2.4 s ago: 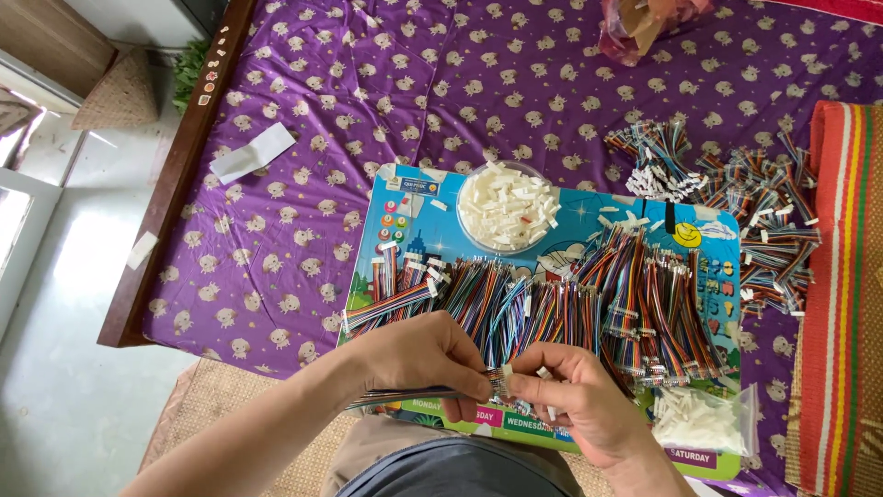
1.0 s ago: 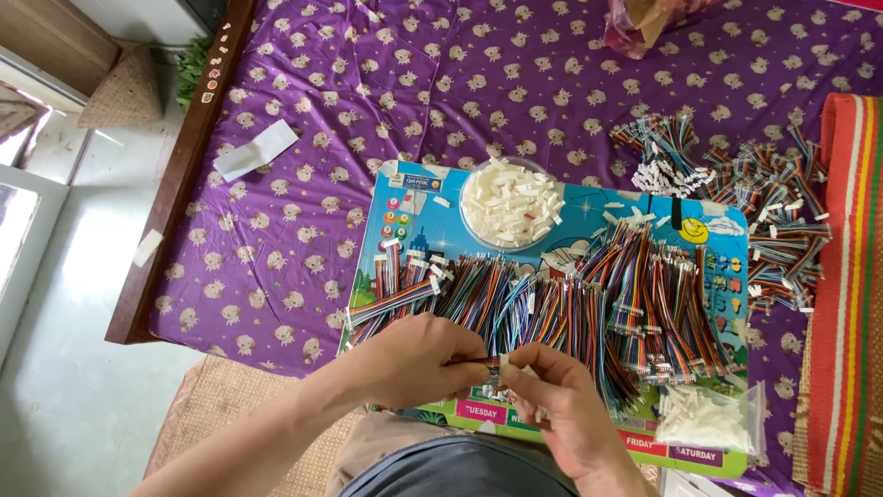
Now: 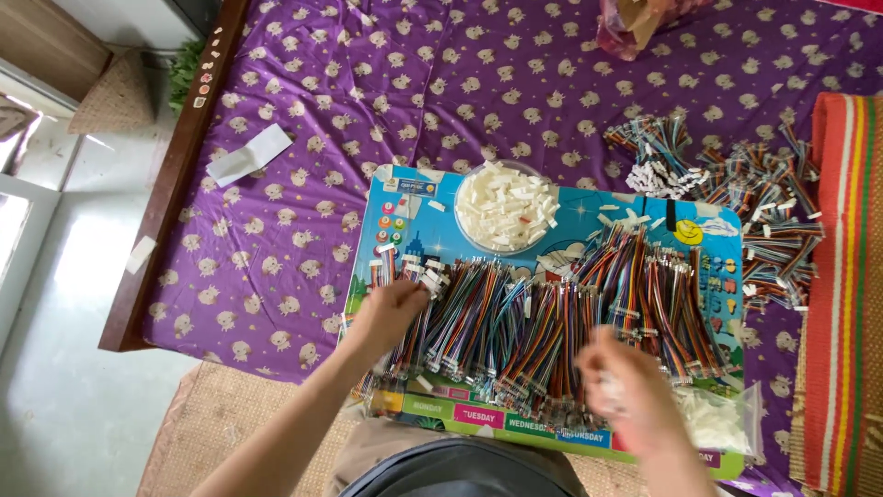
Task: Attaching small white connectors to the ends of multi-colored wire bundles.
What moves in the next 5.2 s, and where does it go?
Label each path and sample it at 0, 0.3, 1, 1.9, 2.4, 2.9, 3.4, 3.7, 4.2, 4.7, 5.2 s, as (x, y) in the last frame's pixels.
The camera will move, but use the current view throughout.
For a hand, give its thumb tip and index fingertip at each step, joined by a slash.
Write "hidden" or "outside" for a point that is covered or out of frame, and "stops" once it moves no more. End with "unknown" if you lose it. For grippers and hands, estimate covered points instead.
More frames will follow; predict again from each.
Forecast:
multi-colored wire bundle: hidden hidden (499, 343) (479, 349) (463, 410) (468, 410) (461, 415) (461, 419) stops
handful of small white connectors: (610, 392) (596, 409) (562, 450) (567, 422) (570, 403) (569, 409) (563, 414) (565, 419) (563, 434) (561, 434) (550, 431)
left hand: (423, 298)/(425, 311) (544, 378)/(517, 355) (520, 405)/(543, 389) (465, 276)/(484, 271) (524, 372)/(518, 393) (524, 369)/(527, 380) (519, 380)/(509, 401) (517, 387)/(521, 394) (512, 393)/(514, 406) stops
right hand: (607, 335)/(579, 367) (599, 372)/(585, 394) (519, 409)/(508, 412) (501, 427)/(484, 426) (532, 346)/(506, 344) (538, 345)/(510, 344) (530, 348)/(512, 359) (531, 350)/(513, 361) (533, 356)/(506, 381) (534, 360)/(550, 415) (522, 367)/(513, 378)

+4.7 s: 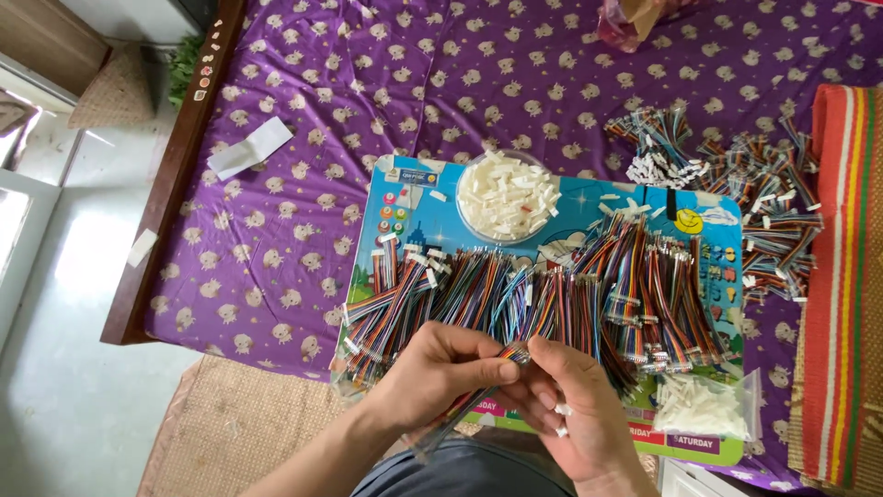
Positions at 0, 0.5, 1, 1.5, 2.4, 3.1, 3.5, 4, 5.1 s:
multi-colored wire bundle: (464, 405) (462, 405) (482, 384) (481, 403) (415, 401) (417, 406) (415, 405) (484, 375) (483, 367)
handful of small white connectors: (561, 413) (551, 412) (550, 400) (544, 406) (560, 414) (561, 429) hidden hidden hidden
left hand: (518, 373)/(517, 382) (514, 369)/(520, 385) (501, 369)/(510, 367) (499, 400)/(498, 417) (489, 391)/(485, 406) (488, 400)/(479, 412) (488, 401)/(479, 413) (500, 386)/(494, 397) (493, 374)/(483, 394)
right hand: (534, 342)/(551, 394) (523, 349)/(514, 360) (561, 331)/(512, 332) (520, 357)/(515, 352) (520, 378)/(504, 366) (513, 391)/(503, 375) (513, 396)/(509, 382) (515, 372)/(511, 369) (502, 378)/(498, 370)

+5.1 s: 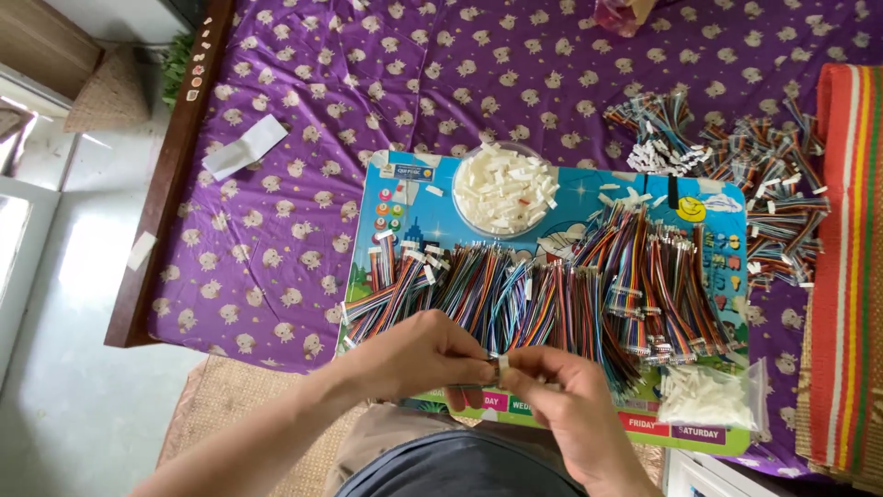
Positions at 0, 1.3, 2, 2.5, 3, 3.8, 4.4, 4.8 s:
multi-colored wire bundle: (483, 370) (498, 367) (503, 367) (410, 318) (402, 312) stops
multi-colored wire bundle: hidden hidden hidden hidden hidden (575, 313) (519, 319) (516, 321)
left hand: (494, 375)/(485, 395) (498, 366)/(483, 366) (505, 369)/(495, 369) (435, 316)/(446, 327) (467, 316)/(469, 296) (566, 362)/(561, 376) (533, 309)/(547, 317) (530, 309)/(545, 332)
right hand: (505, 377)/(501, 368) (514, 362)/(513, 357) (519, 366)/(514, 362) (546, 359)/(537, 357) (580, 388)/(620, 377) (565, 381)/(546, 386) (532, 393)/(536, 426) (531, 397)/(547, 425)

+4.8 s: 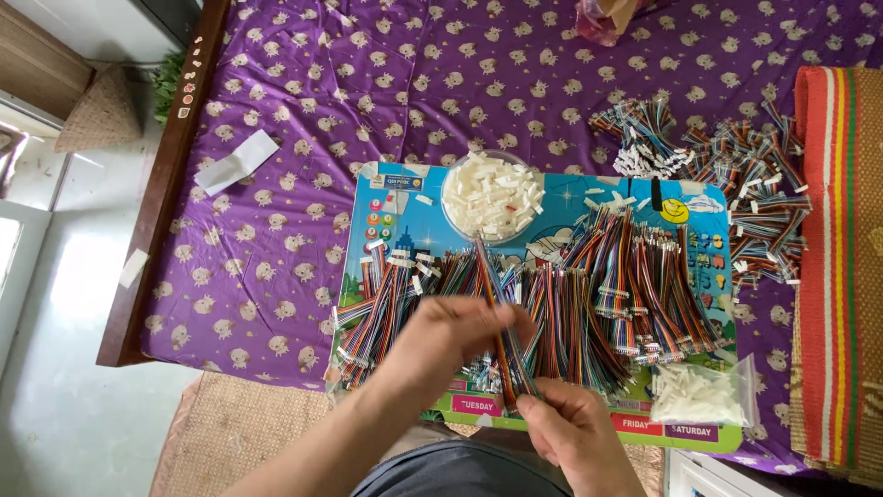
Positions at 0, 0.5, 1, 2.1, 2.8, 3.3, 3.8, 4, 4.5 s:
multi-colored wire bundle: (502, 324) (479, 392) (472, 415) (468, 395) (496, 384) (476, 382) (426, 391) (424, 386) (430, 381)
handful of small white connectors: hidden hidden hidden hidden (542, 399) (548, 416) (575, 405) stops
left hand: (513, 312)/(529, 334) (523, 317)/(526, 344) (533, 364)/(481, 389) (519, 345)/(522, 366) (510, 389)/(514, 409) (493, 386)/(496, 403) (500, 382)/(499, 395) stops
right hand: (520, 400)/(537, 428) (550, 365)/(558, 412) (540, 327)/(520, 340) (541, 323)/(550, 400) (522, 360)/(506, 344) (511, 379)/(493, 360) (529, 375)/(516, 364) stops

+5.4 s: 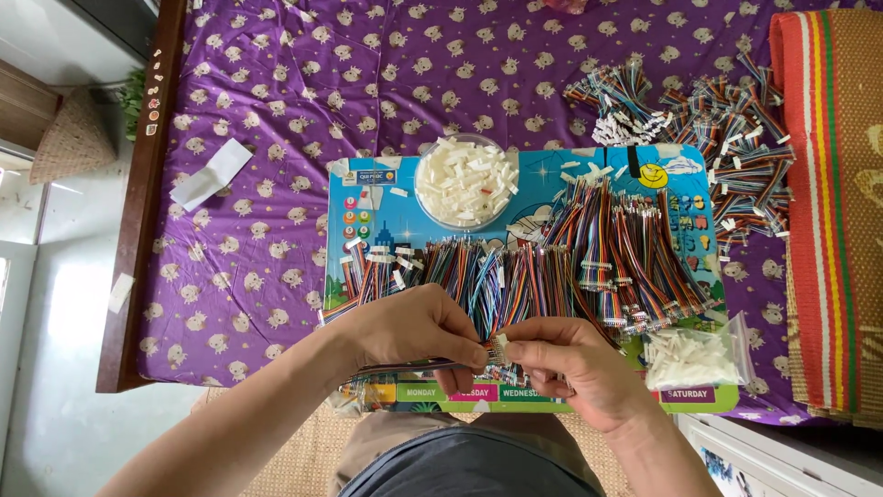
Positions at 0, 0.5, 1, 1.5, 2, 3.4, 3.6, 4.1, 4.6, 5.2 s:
multi-colored wire bundle: (417, 366) (421, 368) (463, 368) (486, 364) (479, 347) (384, 305) (377, 310) stops
multi-colored wire bundle: hidden hidden hidden hidden hidden hidden hidden (552, 304) (491, 283) (489, 302)
left hand: (487, 361)/(481, 377) (488, 363)/(476, 380) (491, 363)/(474, 385) (484, 367)/(467, 397) (481, 349)/(469, 378) (400, 272)/(382, 249) (462, 309)/(457, 275) (565, 355)/(572, 364) (528, 328)/(537, 333) (490, 282)/(508, 294)
right hand: (512, 353)/(503, 341) (508, 357)/(501, 346) (493, 360)/(489, 352) (495, 364)/(490, 362) (498, 350)/(490, 342) (573, 363)/(590, 341) (566, 369)/(592, 344) (574, 366)/(554, 386) (521, 349)/(523, 383) (523, 375)/(517, 402)

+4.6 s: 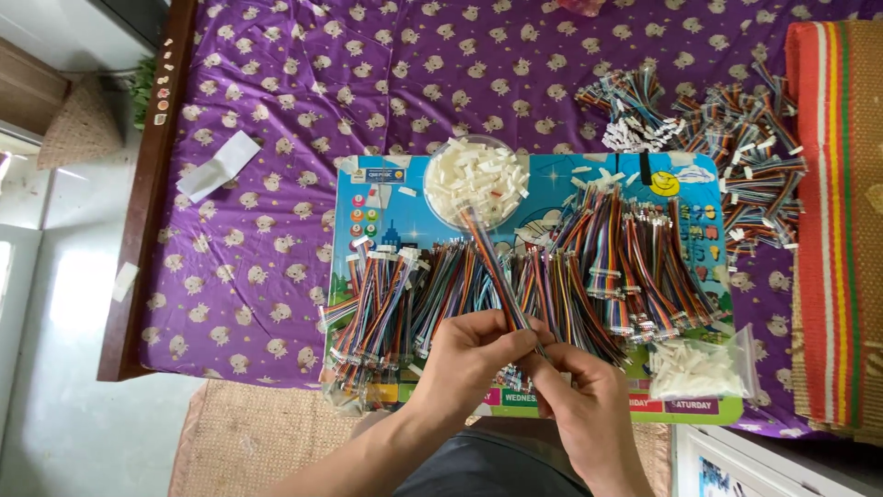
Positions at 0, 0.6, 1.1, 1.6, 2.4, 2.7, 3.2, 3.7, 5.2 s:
multi-colored wire bundle: (498, 287) (495, 306) (484, 402) (485, 409) (468, 388) (466, 396) (478, 397) (423, 400) (486, 391)
small white connector: hidden hidden hidden hidden (545, 341) (527, 343) (507, 375) (518, 376) (503, 386)
handful of small white connectors: hidden hidden hidden hidden (555, 373) (558, 389) hidden hidden (555, 399)
left hand: (535, 334)/(544, 339) (498, 286)/(516, 299) (545, 358)/(534, 380) (543, 371)/(535, 387) (511, 337)/(511, 357) (513, 372)/(509, 394) (505, 407)/(509, 417) (499, 396)/(501, 407) (487, 398)/(473, 423)
right hand: (526, 354)/(527, 389) (527, 381)/(520, 407) (550, 338)/(531, 332) (548, 340)/(535, 343) (571, 327)/(529, 310) (534, 338)/(519, 335) (521, 387)/(505, 378) (531, 387)/(518, 372) (499, 393)/(496, 387)

